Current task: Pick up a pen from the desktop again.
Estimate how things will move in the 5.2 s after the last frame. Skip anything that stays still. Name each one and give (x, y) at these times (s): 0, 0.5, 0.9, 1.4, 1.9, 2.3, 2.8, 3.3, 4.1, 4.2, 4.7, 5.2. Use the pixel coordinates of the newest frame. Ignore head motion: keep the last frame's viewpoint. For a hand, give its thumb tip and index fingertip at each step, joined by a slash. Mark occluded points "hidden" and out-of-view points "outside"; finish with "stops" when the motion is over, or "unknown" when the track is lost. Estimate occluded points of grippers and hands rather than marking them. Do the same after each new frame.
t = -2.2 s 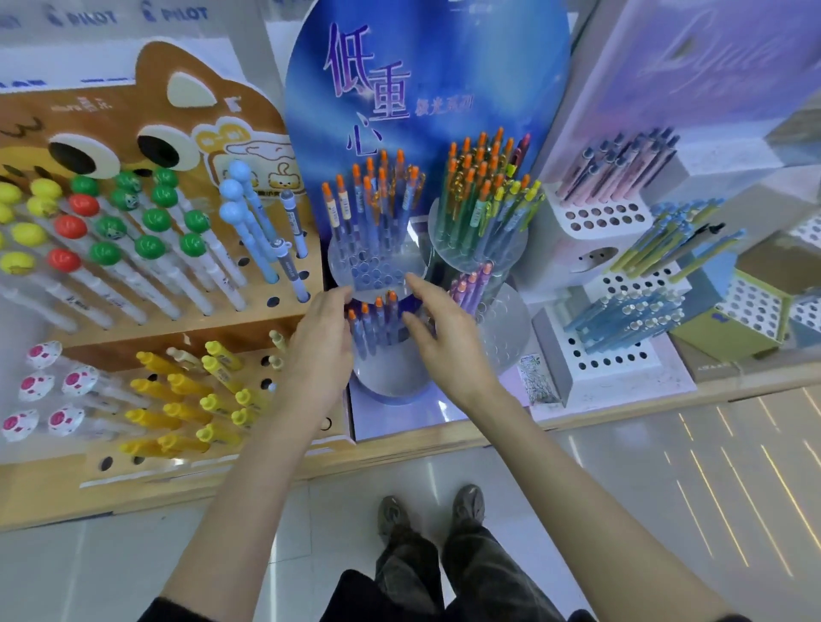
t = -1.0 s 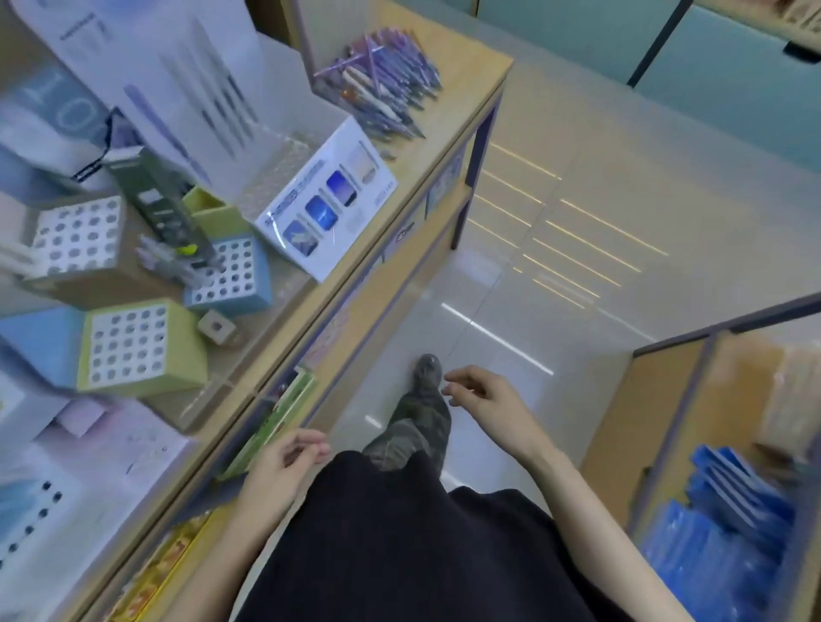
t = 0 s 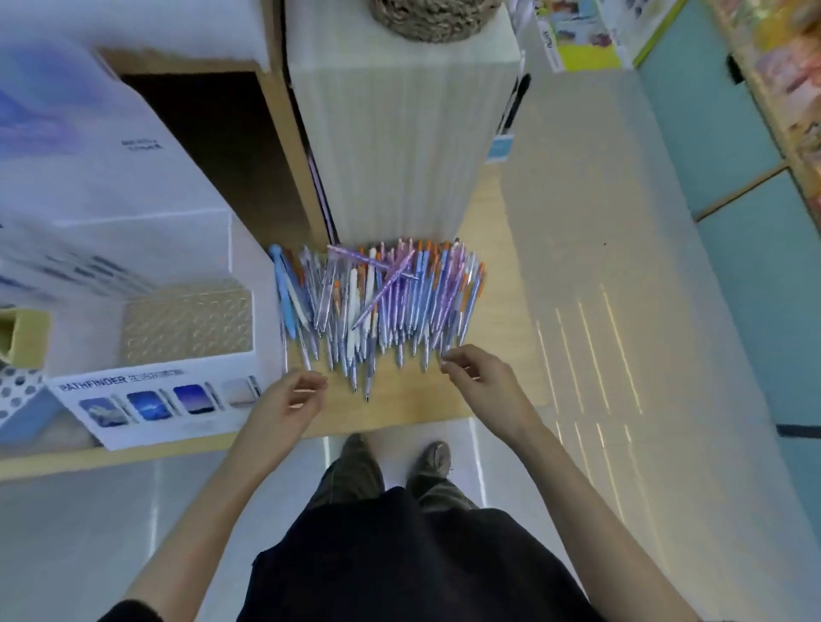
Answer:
bunch of purple and clear pens: hidden hidden (449, 271) (440, 278) (459, 278) (497, 299) (466, 300) (445, 288) (474, 283) (489, 299) (451, 297) (449, 295)
left hand: (326, 393)/(333, 386) (401, 297)/(380, 228) (390, 274)/(367, 257) (366, 256)/(357, 257) (334, 293)/(307, 299) (344, 278)/(298, 299) (346, 291)/(301, 305) (326, 285)/(316, 301) (343, 286)/(308, 298) (350, 289)/(302, 289) (333, 284)/(321, 298) (321, 267)/(332, 293)
right hand: (446, 363)/(438, 359) (433, 279)/(471, 267) (420, 290)/(458, 275) (432, 288)/(435, 283) (442, 265)/(443, 261) (475, 271)/(494, 278) (436, 280)/(450, 286) (412, 272)/(427, 285) (455, 259)/(456, 269) (469, 268)/(475, 285) (418, 277)/(440, 297) (410, 279)/(436, 288)

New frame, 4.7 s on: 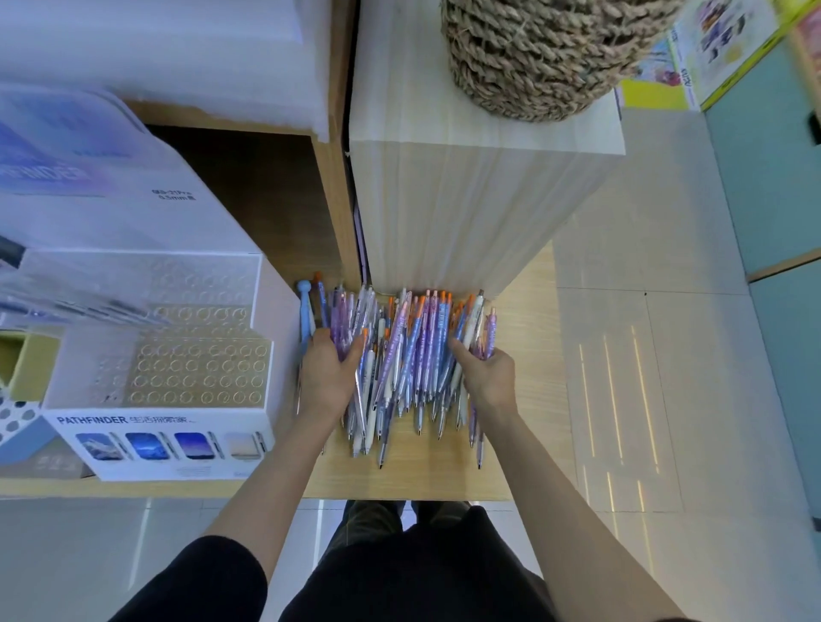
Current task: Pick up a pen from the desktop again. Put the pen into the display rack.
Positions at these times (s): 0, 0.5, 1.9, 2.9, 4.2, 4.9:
bunch of purple and clear pens: (485, 365) (483, 363) (509, 372) (348, 391) outside outside
purple pen with pink cap: hidden (337, 328) (356, 343) (201, 402) outside outside
purple pen with pink cap: hidden (346, 332) (364, 356) (237, 444) outside outside
white pen: hidden hidden (473, 375) (338, 450) outside outside
white pen: hidden hidden (496, 353) (336, 335) outside outside
left hand: (359, 333)/(344, 345) (349, 319)/(356, 347) (389, 337)/(379, 344) (257, 411)/(265, 405) outside outside
right hand: (451, 337)/(472, 364) (442, 339)/(469, 352) (481, 341)/(474, 349) (271, 393)/(290, 381) outside outside

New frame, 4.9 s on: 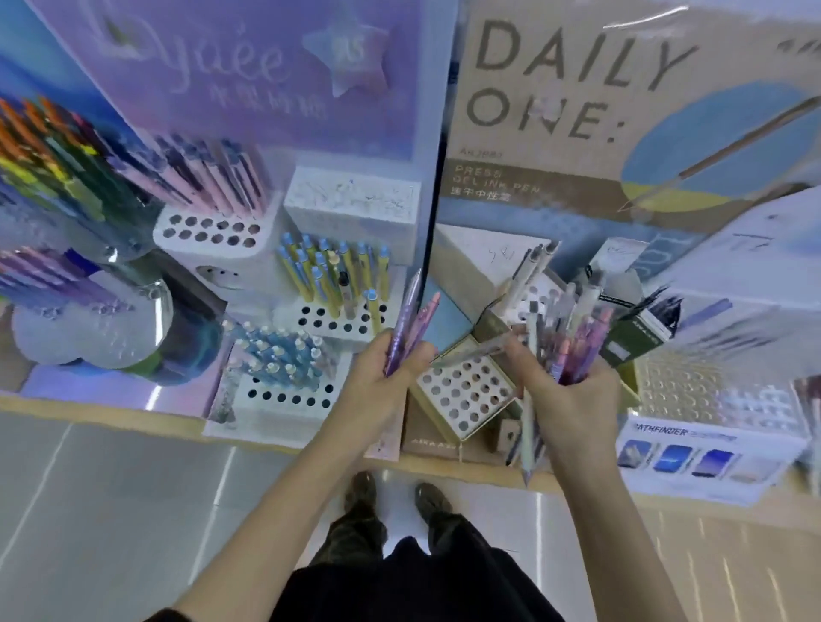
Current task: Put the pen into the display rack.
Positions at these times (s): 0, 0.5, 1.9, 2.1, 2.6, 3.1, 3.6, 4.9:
bunch of purple and clear pens: (564, 365) (548, 372) (526, 372) (538, 372) (551, 340) (608, 302) (593, 292) (622, 331)
purple pen with pink cap: (403, 323) (396, 316) (445, 282) (435, 275) (470, 241) (440, 256) (447, 243) (479, 242)
purple pen with pink cap: (413, 340) (408, 325) (457, 295) (448, 288) (489, 258) (459, 263) (464, 251) (495, 256)
white pen: (529, 398) (516, 393) (488, 404) (492, 384) (523, 313) (582, 252) (547, 254) (555, 267)
white pen: (576, 327) (560, 333) (524, 322) (541, 326) (545, 302) (619, 246) (581, 248) (632, 272)
left hand: (429, 346)/(433, 344) (415, 331)/(426, 339) (483, 316)/(475, 317) (469, 308)/(470, 318) (519, 277)/(512, 288) (481, 267)/(466, 283) (483, 259)/(477, 272) (519, 271)/(524, 269)
right hand: (506, 341)/(525, 369) (508, 340)/(528, 378) (474, 342)/(466, 363) (495, 333)/(480, 344) (508, 327)/(521, 349) (566, 261)/(568, 282) (541, 264)/(561, 292) (592, 272)/(598, 279)

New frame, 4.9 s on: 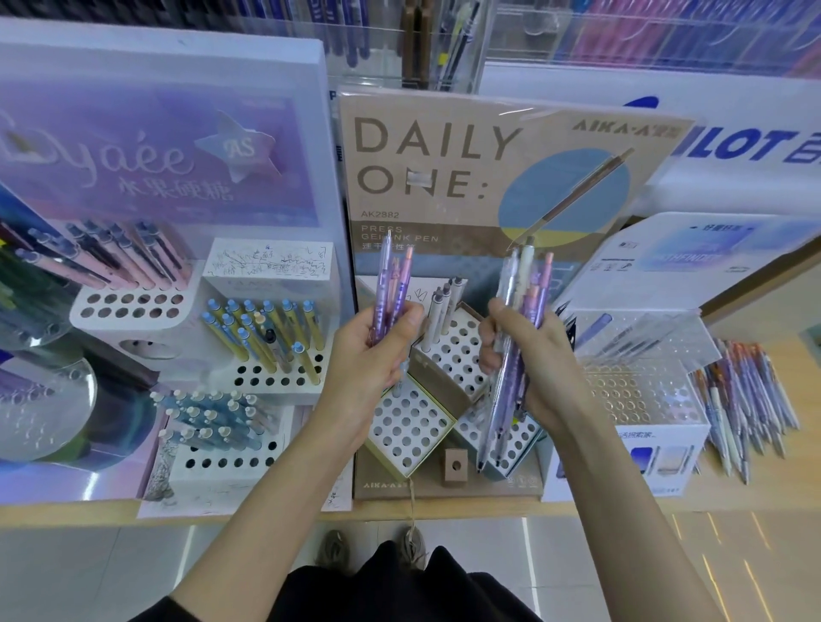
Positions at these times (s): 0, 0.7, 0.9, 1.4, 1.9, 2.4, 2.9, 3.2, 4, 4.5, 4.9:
bunch of purple and clear pens: (518, 353) (471, 396) (485, 404) (542, 358) (555, 314) (538, 298) (518, 303) (514, 310) (535, 313) (445, 383) (434, 388)
purple pen with pink cap: (382, 291) (381, 268) (342, 250) (358, 253) (368, 270) (357, 287) (359, 288) (358, 290) (374, 301) (366, 346) (337, 382)
purple pen with pink cap: (398, 301) (397, 283) (360, 255) (375, 264) (383, 302) (371, 317) (373, 320) (372, 320) (386, 329) (369, 390) (359, 395)
white pen: (518, 301) (439, 351) (428, 332) (431, 335) (493, 306) (488, 278) (465, 289) stops
left hand: (420, 312)/(424, 310) (429, 301)/(426, 304) (400, 266)/(389, 273) (412, 280)/(403, 283) (385, 277)/(414, 288) (374, 299)/(403, 306) (377, 302)/(405, 308) (376, 303)/(404, 309) (392, 319)/(419, 313) (379, 369)/(385, 357) (345, 406)/(357, 388)
right hand: (487, 305)/(493, 310) (415, 380)/(422, 378) (428, 393)/(440, 398) (478, 337)/(482, 340) (500, 285)/(507, 305) (497, 267)/(497, 282) (476, 277)/(476, 290) (467, 292)/(483, 310) (486, 279)/(485, 291) (388, 343)/(399, 360) (378, 352)/(389, 370)

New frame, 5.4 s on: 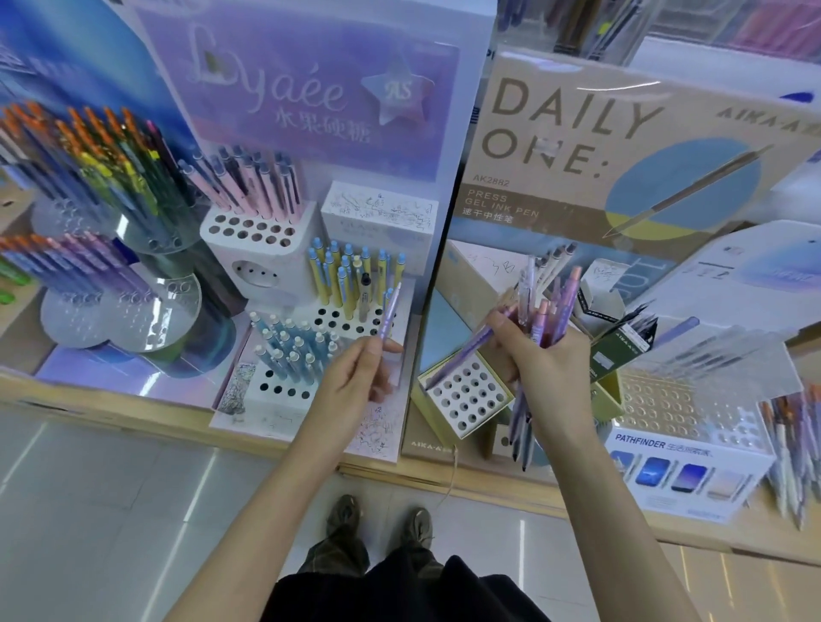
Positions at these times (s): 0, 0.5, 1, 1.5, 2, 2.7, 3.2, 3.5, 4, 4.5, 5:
bunch of purple and clear pens: (539, 353) (359, 313) (106, 274) outside (72, 281) (138, 265) (123, 254) (143, 262) (155, 264) (102, 273) (147, 252)
purple pen with pink cap: (384, 328) (239, 296) outside outside outside (22, 271) outside outside outside (63, 257) (67, 257)
purple pen with pink cap: (470, 348) (256, 322) outside outside outside (62, 240) (54, 246) (75, 251) (100, 259) (78, 250) (52, 239)
left hand: (377, 342)/(405, 352) (223, 323)/(224, 318) outside outside outside (20, 274)/(10, 239) (9, 268)/outside (9, 264)/outside (12, 261)/outside (67, 265)/(58, 259) (79, 276)/(65, 232)
right hand: (494, 313)/(506, 347) (315, 269)/(306, 305) (85, 233)/(56, 258) outside (55, 240)/(64, 275) (134, 238)/(103, 260) (106, 237)/(106, 260) (118, 244)/(136, 268) (127, 264)/(127, 271) (61, 262)/(61, 250) (136, 239)/(122, 266)

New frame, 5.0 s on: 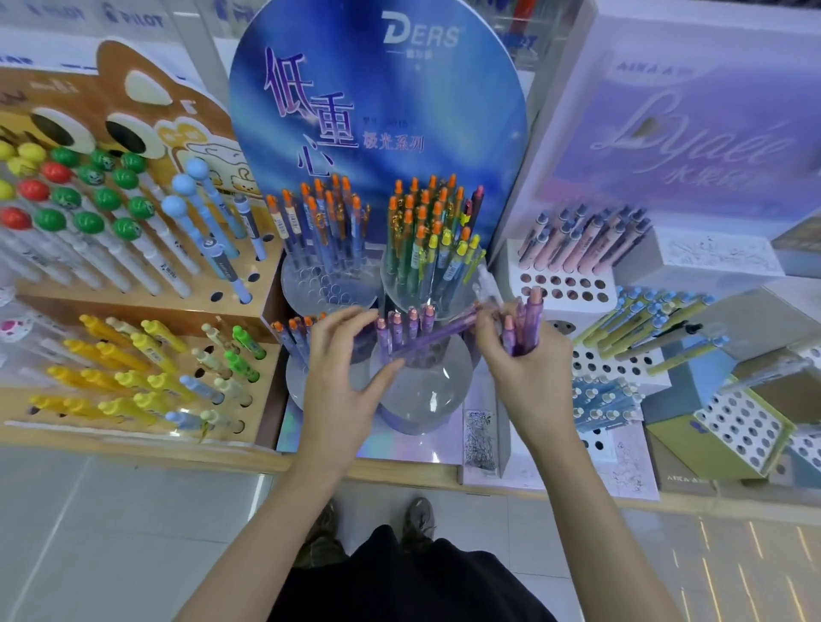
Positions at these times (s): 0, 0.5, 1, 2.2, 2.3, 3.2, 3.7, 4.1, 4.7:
bunch of purple and clear pens: (518, 333) (538, 315) (510, 317) (492, 318) (497, 315) (482, 325) (539, 349) (466, 286) (413, 276)
purple pen with pink cap: (436, 333) (466, 327) (455, 327) (434, 336) (436, 334) (433, 346) (438, 338) hidden hidden
left hand: (397, 357)/(378, 312) (390, 342)/(384, 317) (394, 343)/(386, 320) (392, 343)/(386, 323) (392, 343)/(386, 322) (394, 345)/(390, 319) (382, 328)/(366, 303) (464, 376)/(438, 315) (399, 322)/(382, 326)
right hand: (478, 316)/(506, 353) (507, 302)/(523, 345) (483, 309)/(515, 339) (449, 310)/(475, 340) (455, 308)/(478, 339) (448, 321)/(466, 349) (511, 296)/(506, 325) (466, 211)/(453, 250) (437, 210)/(420, 205)

